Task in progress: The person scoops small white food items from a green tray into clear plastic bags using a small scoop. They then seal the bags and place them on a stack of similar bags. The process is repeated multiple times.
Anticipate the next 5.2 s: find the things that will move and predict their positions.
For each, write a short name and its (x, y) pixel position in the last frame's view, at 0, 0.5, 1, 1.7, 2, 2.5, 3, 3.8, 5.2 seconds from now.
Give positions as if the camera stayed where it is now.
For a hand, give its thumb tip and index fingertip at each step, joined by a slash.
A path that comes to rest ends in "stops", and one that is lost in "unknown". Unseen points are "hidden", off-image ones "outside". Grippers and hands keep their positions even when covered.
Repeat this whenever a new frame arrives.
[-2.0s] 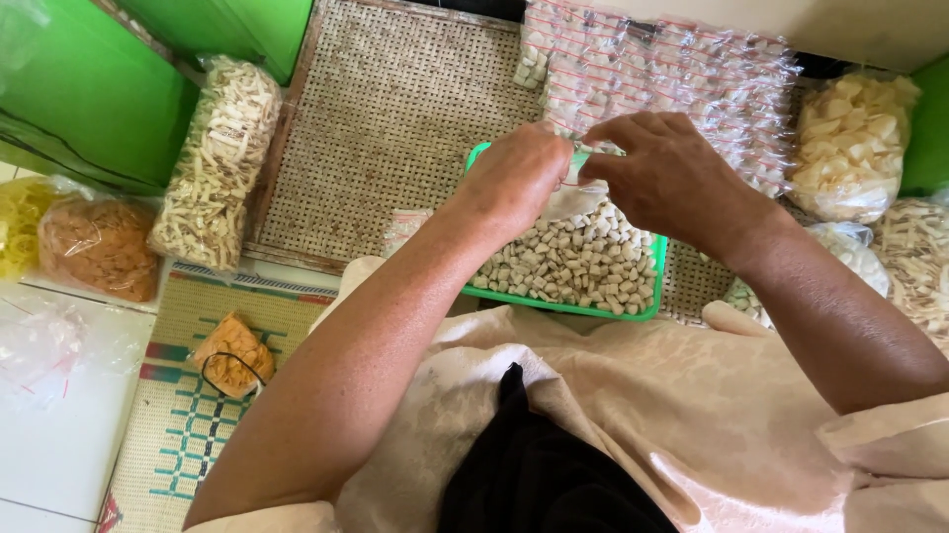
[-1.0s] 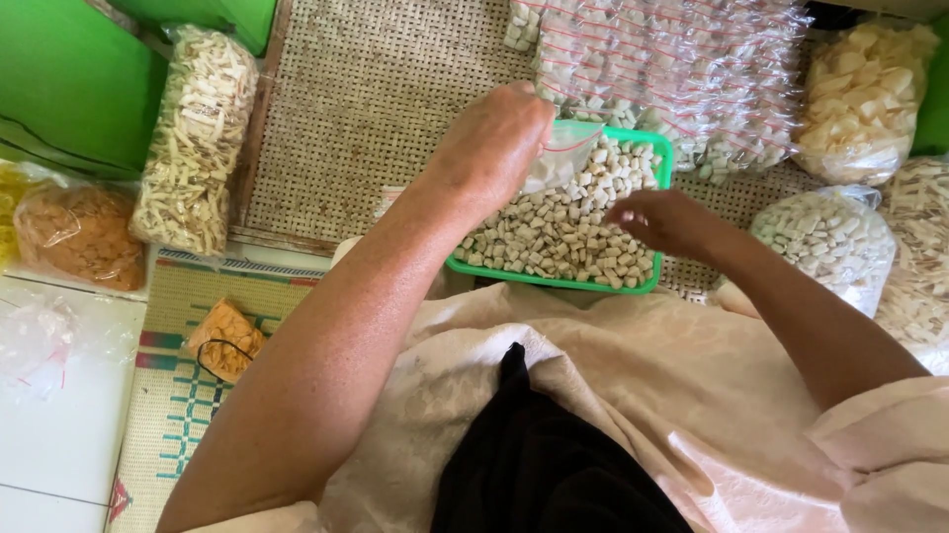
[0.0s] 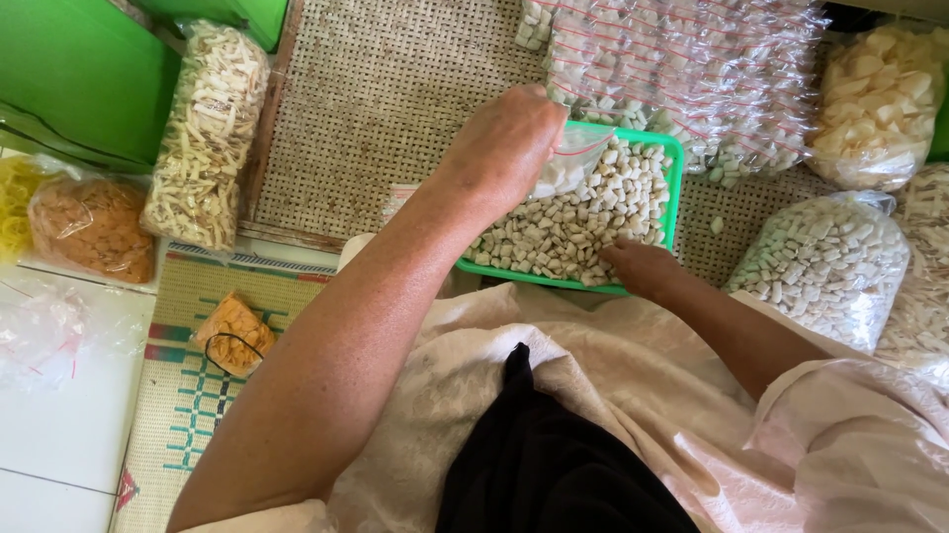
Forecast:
small clear zip bag with red stripe: (572, 157) (573, 160) (572, 162) (576, 171) (582, 157) (596, 149) (586, 148) (571, 147) (576, 152)
left hand: (537, 149)/(543, 162) (531, 152)/(539, 166) (545, 152)/(552, 156) (552, 163)/(559, 163) (555, 155)/(556, 160) (564, 157)/(562, 161) (557, 131)/(555, 151) (539, 132)/(541, 151) (553, 138)/(545, 156)
right hand: (624, 270)/(604, 261) (622, 275)/(606, 265) (608, 247)/(607, 238) (597, 144)/(589, 141) (607, 158)/(605, 107) (591, 178)/(589, 163) (597, 166)/(584, 147) (640, 224)/(627, 234) (609, 212)/(611, 193)

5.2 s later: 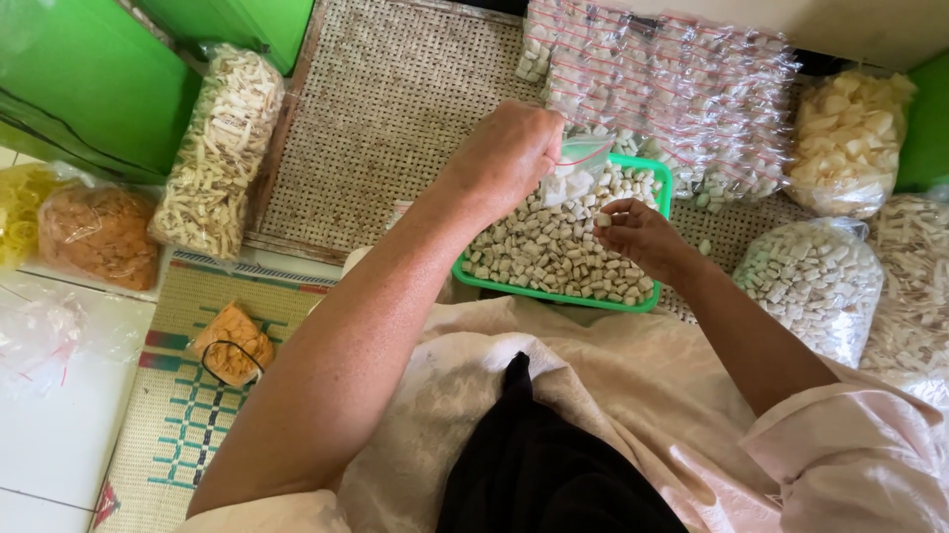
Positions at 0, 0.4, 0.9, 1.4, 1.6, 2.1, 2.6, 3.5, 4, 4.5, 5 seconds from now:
small clear zip bag with red stripe: (574, 169) (578, 171) (573, 184) (567, 189) (566, 191) (575, 185) (565, 169) (561, 168) (576, 174) (558, 183) (581, 166)
left hand: (553, 156)/(546, 172) (554, 153)/(548, 169) (559, 182)/(557, 172) (557, 180)/(554, 174) (549, 173)/(550, 179) (550, 167)/(552, 178) (541, 155)/(539, 169) (536, 157)/(532, 172) (557, 160)/(552, 171) stops
right hand: (603, 231)/(605, 213) (652, 130)/(649, 113) (580, 159)/(576, 152) (594, 166)/(577, 162) (596, 173)/(580, 166) (601, 167)/(591, 167) (647, 245)/(636, 243) (608, 257)/(608, 256) (621, 137)/(626, 123) (578, 142)/(586, 137) (580, 186)/(575, 147)

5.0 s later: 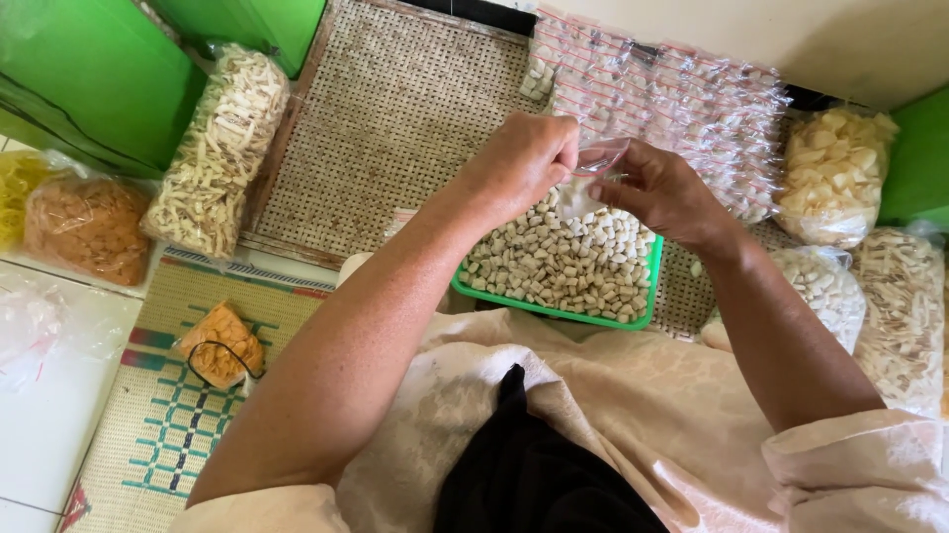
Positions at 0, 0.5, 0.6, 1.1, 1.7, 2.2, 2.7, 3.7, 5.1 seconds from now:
small clear zip bag with red stripe: (586, 181) (594, 182) (595, 179) (580, 163) (564, 163) (567, 170) (566, 174) (564, 184) (547, 174)
left hand: (562, 175)/(562, 177) (567, 174)/(567, 176) (566, 174)/(565, 177) (540, 168)/(544, 170) (525, 167)/(531, 167) (532, 169)/(534, 172) (532, 172)/(536, 172) (539, 182)/(545, 182) (531, 183)/(531, 178)
right hand: (584, 200)/(581, 162) (576, 193)/(578, 152) (579, 190)/(580, 147) (616, 210)/(616, 192) (597, 239)/(597, 222) (601, 241)/(599, 223) (591, 237)/(593, 227) (585, 164)/(574, 145) (566, 183)/(559, 168)

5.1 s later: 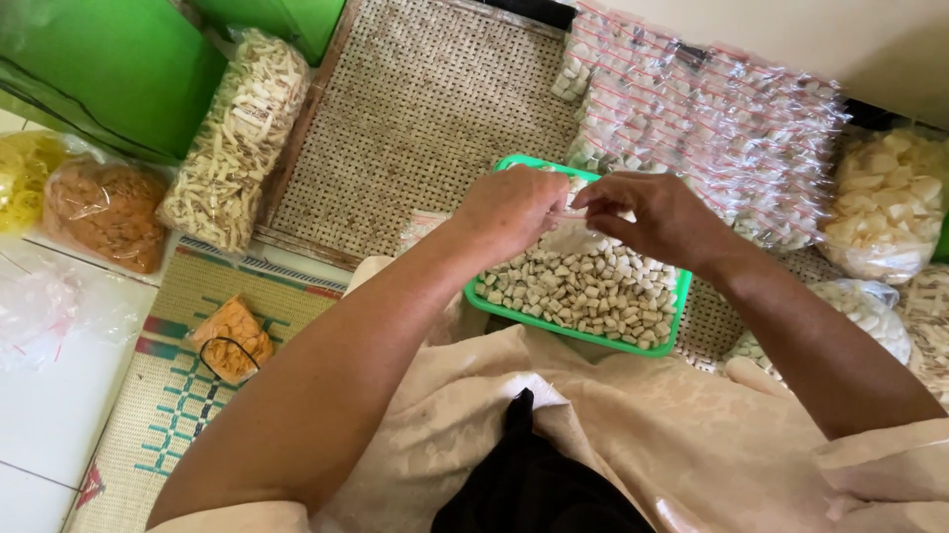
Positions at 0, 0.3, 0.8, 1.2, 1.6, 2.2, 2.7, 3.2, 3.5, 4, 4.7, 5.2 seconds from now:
small clear zip bag with red stripe: (571, 230) (611, 108) (585, 67) (580, 86) (580, 70) stops
left hand: (552, 221)/(552, 216) (463, 203)/(463, 201) (398, 248)/(400, 240) (385, 270)/(387, 262) (393, 270)/(393, 264) (454, 276)/(445, 261) (459, 276)/(456, 272) (449, 283)/(458, 255) (458, 274)/(459, 276) (454, 256)/(458, 250) (438, 240)/(433, 233) (454, 241)/(451, 243)
right hand: (590, 224)/(584, 208) (639, 109)/(638, 107) (618, 73)/(615, 75) (610, 85)/(604, 84) (605, 81)/(617, 80) (800, 253)/(788, 247) (787, 270)/(777, 267) (778, 277)/(770, 275) (776, 282)/(768, 277) (780, 286)/(773, 283) (801, 270)/(789, 266) (783, 283)/(776, 281)

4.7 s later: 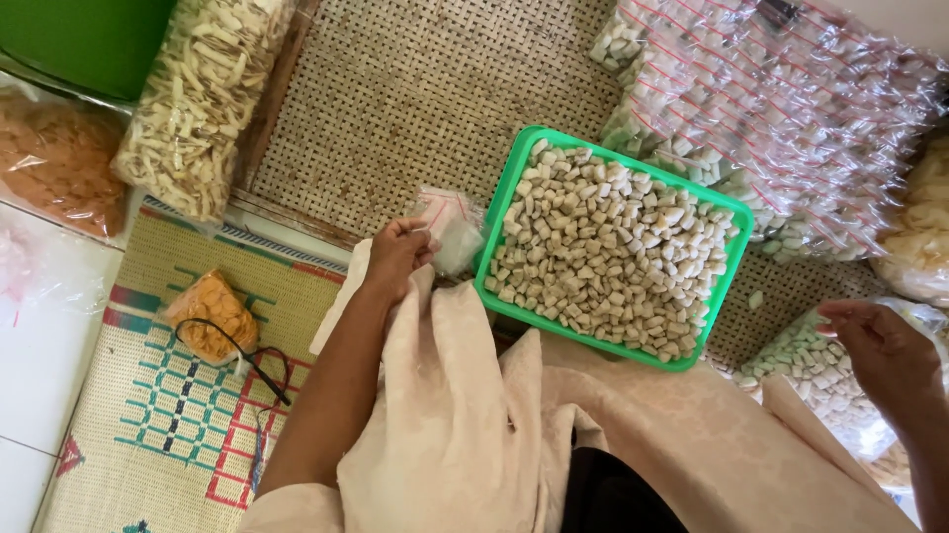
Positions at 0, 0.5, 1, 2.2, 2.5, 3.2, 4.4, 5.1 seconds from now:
small clear zip bag with red stripe: (449, 230) (446, 222) (446, 221) (674, 385) (734, 423) (740, 323) (663, 252) (648, 243)
left hand: (429, 235)/(424, 225) (447, 233)/(443, 235) (434, 232)/(428, 226) (708, 368)/(689, 340) (784, 416)/(759, 379) (705, 314)/(706, 302) (620, 232)/(633, 251) (585, 240)/(613, 247)
right hand: (838, 319)/(824, 311) (812, 327)/(802, 320) (818, 325)/(805, 316) (754, 403)/(774, 403) (794, 437)/(849, 437) (739, 363)/(745, 345) (669, 283)/(660, 263) (619, 283)/(613, 266)

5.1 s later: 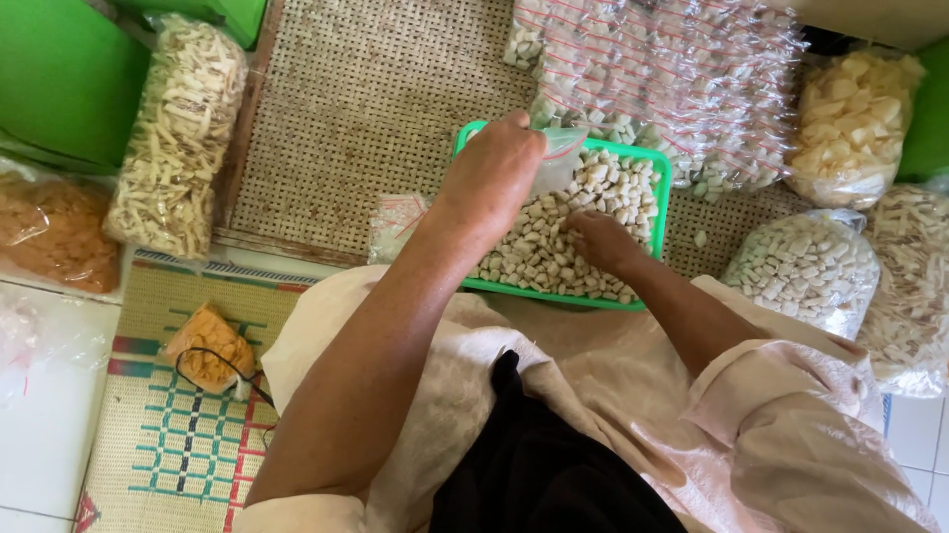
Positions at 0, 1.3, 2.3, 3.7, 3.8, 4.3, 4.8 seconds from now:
small clear zip bag with red stripe: (556, 158) (595, 184) (599, 175) (584, 140) stops
left hand: (505, 169)/(529, 169) (563, 183)/(567, 186) (567, 170)/(577, 175) (537, 149)/(555, 151) (533, 151)/(553, 149) stops
right hand: (573, 238)/(565, 225) (614, 165)/(605, 155) (603, 189)/(602, 169) (537, 264)/(514, 257) (565, 263)/(532, 238) (564, 235)/(541, 231) (535, 257)/(519, 254)

